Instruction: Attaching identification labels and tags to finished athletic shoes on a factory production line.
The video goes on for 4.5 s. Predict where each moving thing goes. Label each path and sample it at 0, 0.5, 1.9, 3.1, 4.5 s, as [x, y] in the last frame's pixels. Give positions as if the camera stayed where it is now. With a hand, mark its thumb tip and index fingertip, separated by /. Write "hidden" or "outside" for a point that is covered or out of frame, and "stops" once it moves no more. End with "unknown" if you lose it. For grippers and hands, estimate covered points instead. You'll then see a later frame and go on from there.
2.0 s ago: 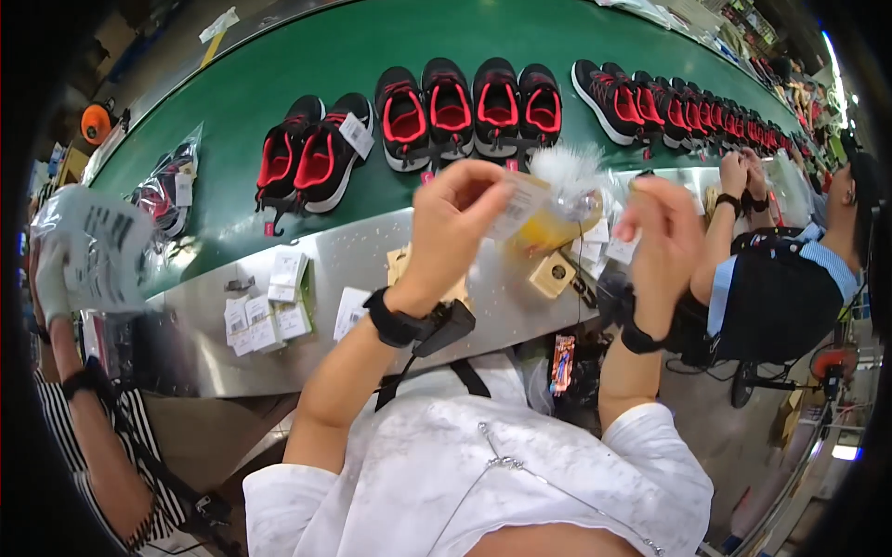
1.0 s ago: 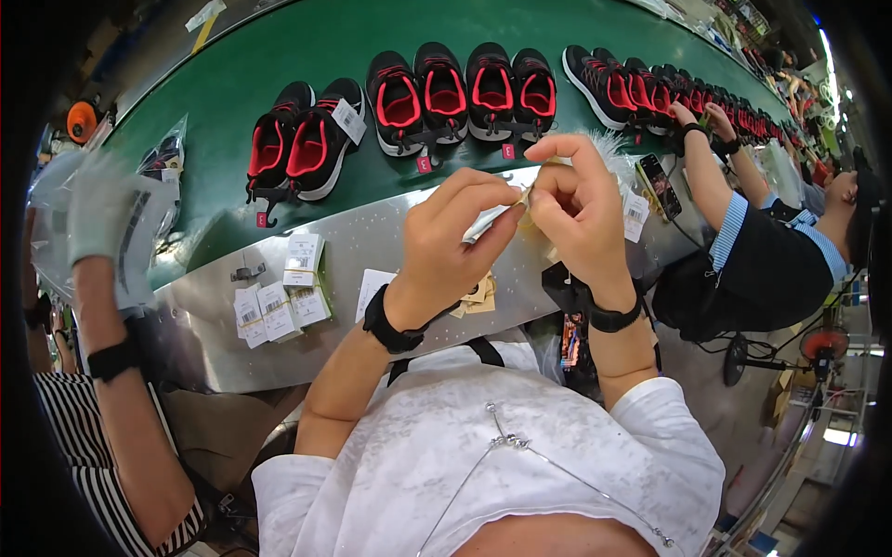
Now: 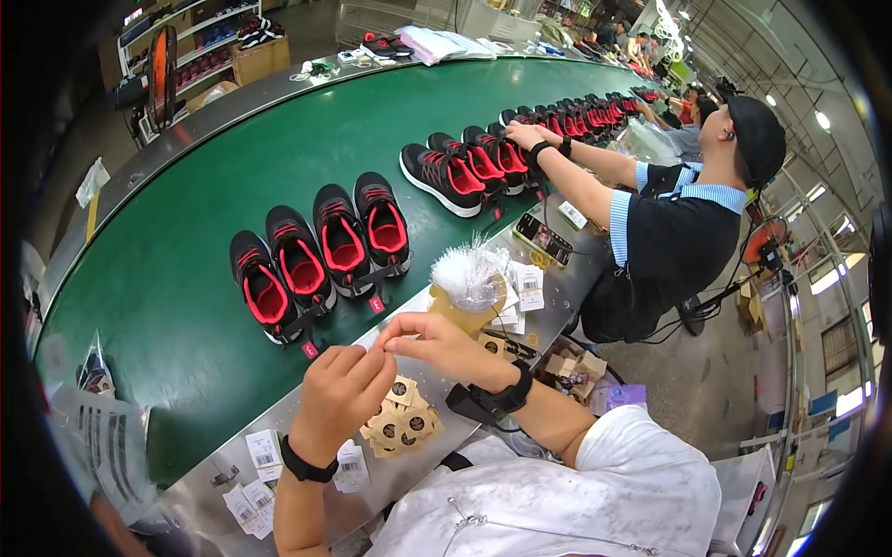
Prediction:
pair of black and red sneakers: [283, 276] [269, 273] [237, 332] [202, 347] [182, 369]
barcode hang tag set: hidden hidden hidden [233, 302] [202, 337]
left hand: [377, 376]/[389, 360] [320, 307]/[311, 284] [230, 292]/[232, 287] [205, 287]/[200, 272] [344, 471]/[320, 477]
right hand: [387, 343]/[382, 345] [383, 307]/[374, 302] [242, 288]/[244, 285] [209, 274]/[209, 277] [372, 388]/[374, 377]

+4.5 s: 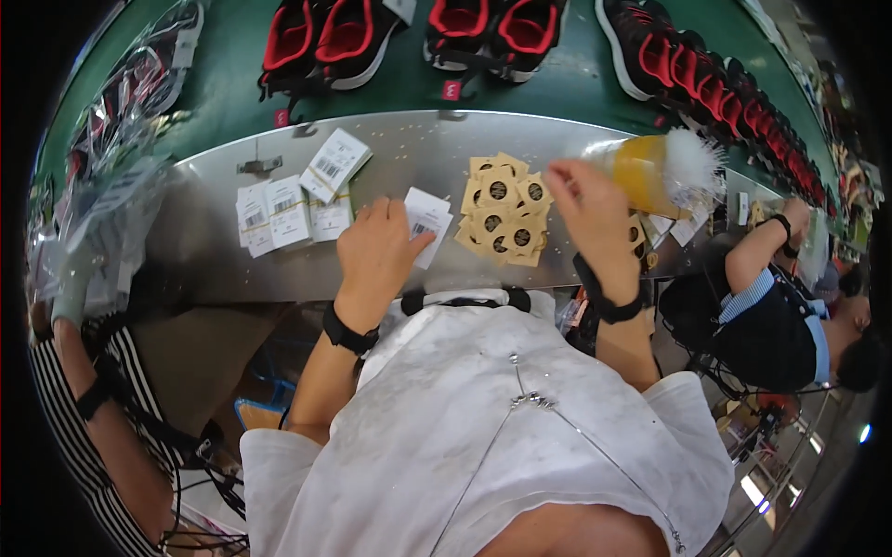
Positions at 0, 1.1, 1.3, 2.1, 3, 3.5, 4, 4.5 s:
pair of black and red sneakers: [652, 49] [652, 49] [652, 49] [652, 49] [652, 49] [652, 49] [584, 36] [567, 35]
barcode hang tag set: [422, 220] [577, 190] [615, 192] [678, 191] [676, 159] [686, 124] [698, 202] hidden
bundle of white plastic tag fasteners: [691, 170] [691, 170] [697, 171] [763, 190] stops
left hand: [429, 232]/[402, 222] [570, 168]/[569, 153] [608, 183]/[611, 172] [670, 197]/[678, 193] [672, 156]/[673, 144] [678, 163]/[703, 168] [668, 106]/[665, 80] [610, 93]/[596, 79]
right hand: [550, 179]/[557, 171] [626, 190]/[618, 182] [719, 189]/[735, 188] [784, 250]/[774, 232] [694, 174]/[710, 149] [701, 175]/[697, 160] [721, 196]/[720, 189] [654, 89]/[650, 76]

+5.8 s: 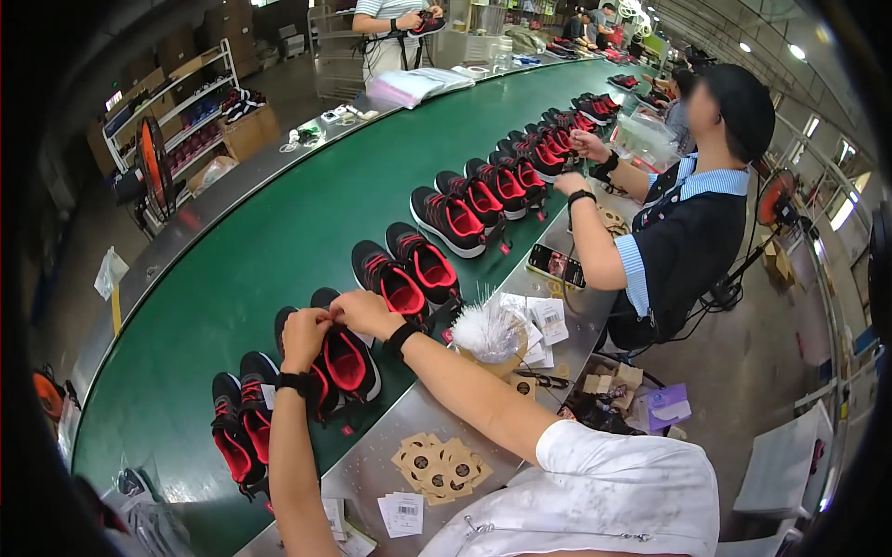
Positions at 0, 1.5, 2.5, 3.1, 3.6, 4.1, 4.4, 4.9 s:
pair of black and red sneakers: [330, 355] [310, 371] [296, 385] [247, 443] stops
barcode hang tag set: hidden [321, 336] [317, 347] [280, 417] stops
bundle of white plastic tag fasteners: [488, 330] [488, 330] [488, 330] [501, 327] [520, 317] [493, 315] stops
left hand: [328, 321]/[328, 316] [309, 329]/[302, 309] [302, 334]/[294, 311] [511, 353]/[488, 280] [528, 351]/[505, 277] [499, 339]/[496, 290] [362, 419]/[357, 415] [401, 501]/[381, 502]
right hand: [338, 316]/[334, 315] [313, 320]/[310, 318] [329, 378]/[323, 341] [495, 341]/[488, 326] [520, 324]/[521, 315] [601, 292]/[600, 291] [484, 392]/[476, 377] [462, 473]/[452, 453]

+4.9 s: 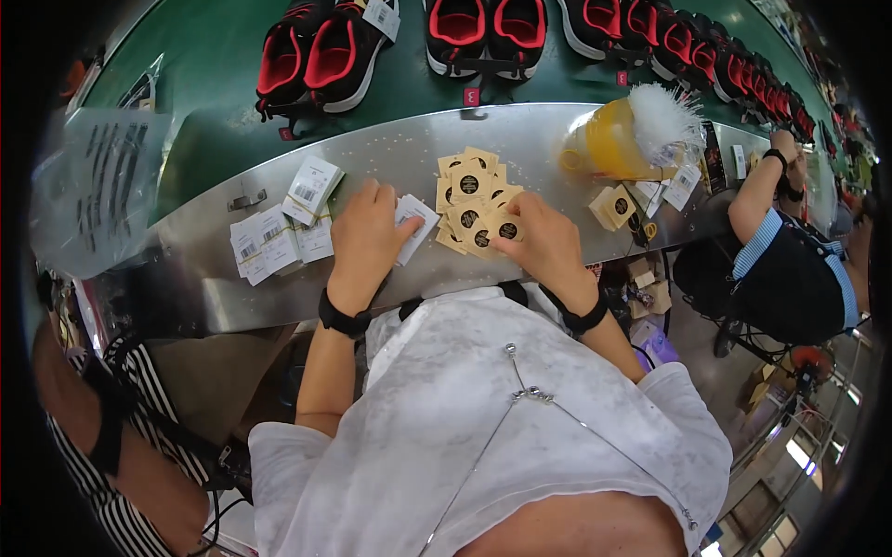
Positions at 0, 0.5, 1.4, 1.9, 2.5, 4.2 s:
barcode hang tag set: [414, 223] [398, 222] [504, 220] [479, 183] [466, 184] [529, 207]
left hand: [415, 222]/[393, 209] [394, 206]/[393, 200] [478, 201]/[476, 193] [471, 160]/[471, 148] [468, 171]/[464, 158] [518, 230]/[515, 200]
right hand: [501, 238]/[513, 210] [510, 246]/[520, 229] [532, 191]/[522, 190] [529, 178]/[510, 170] [497, 177]/[508, 153] [558, 197]/[555, 185]

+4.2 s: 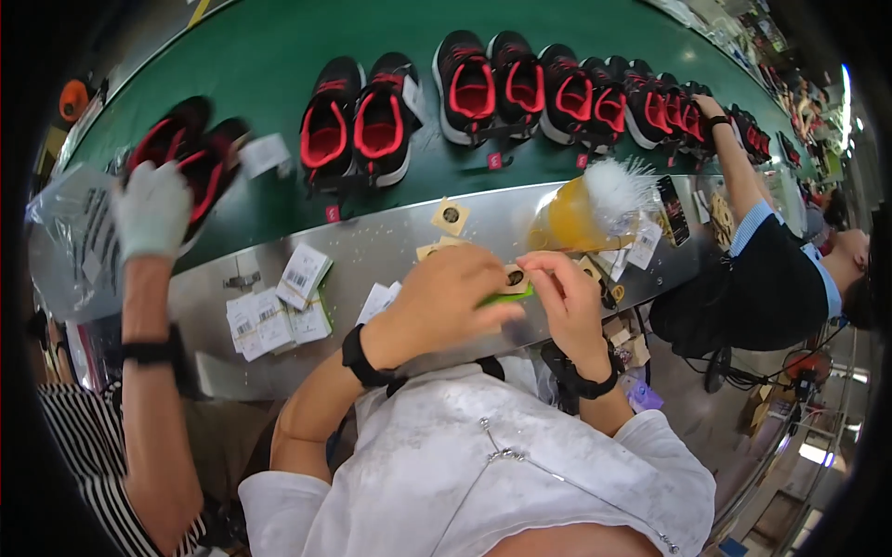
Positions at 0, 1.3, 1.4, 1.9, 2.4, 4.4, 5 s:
pair of black and red sneakers: [488, 88] [447, 71] [436, 70] [430, 98] [416, 91] [353, 115] [283, 134]
barcode hang tag set: [510, 284] [513, 86] hidden hidden hidden [408, 80] [383, 83]
left hand: [501, 305]/[497, 278] [490, 105]/[458, 95] [478, 67]/[461, 64] [443, 70]/[449, 72] [432, 60]/[437, 57] [400, 54]/[402, 35] [376, 285]/[352, 283]
right hand: [534, 272]/[530, 262] [523, 72]/[512, 73] [518, 83]/[509, 85] [473, 69]/[466, 74] [452, 58]/[457, 52] [400, 46]/[397, 43] unknown

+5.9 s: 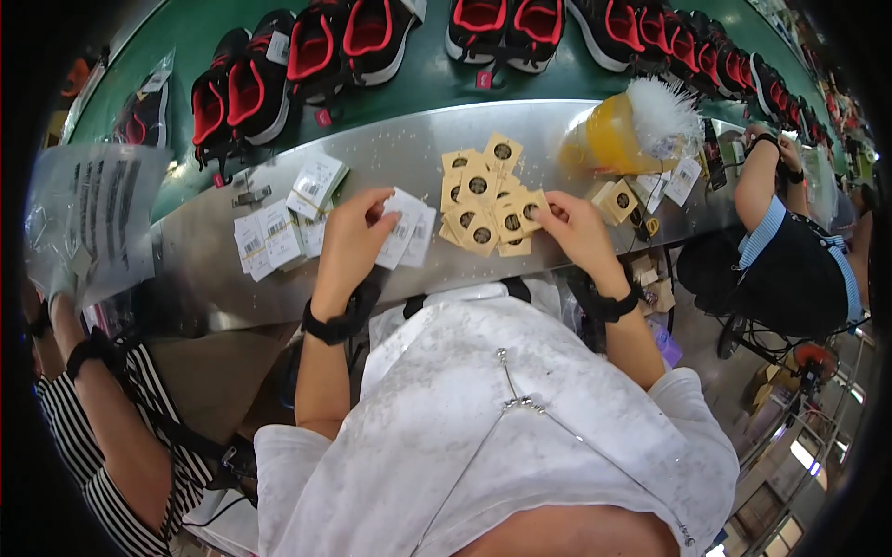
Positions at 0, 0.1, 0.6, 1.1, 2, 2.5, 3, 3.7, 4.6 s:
pair of black and red sneakers: [620, 31] [620, 31] [620, 31] [620, 31] [620, 31] [620, 31] [620, 31] [620, 31] [560, 17]
barcode hang tag set: [399, 227] [397, 229] [514, 190] [527, 186] [558, 228] [561, 215] [539, 158] [557, 156] [746, 100]
left hand: [395, 217]/[387, 209] [391, 224]/[383, 210] [502, 174]/[492, 159] [513, 178]/[506, 162] [539, 234]/[544, 222] [536, 216]/[536, 205] [530, 150]/[525, 139] [546, 170]/[547, 155] [618, 65]/[601, 51]
right hand: [532, 220]/[538, 203] [538, 219]/[541, 196] [540, 188]/[540, 178] [646, 166]/[645, 146] [576, 218]/[569, 210] [637, 175]/[633, 170] [588, 160]/[583, 141] [571, 165]/[569, 139] [764, 89]/[759, 80]

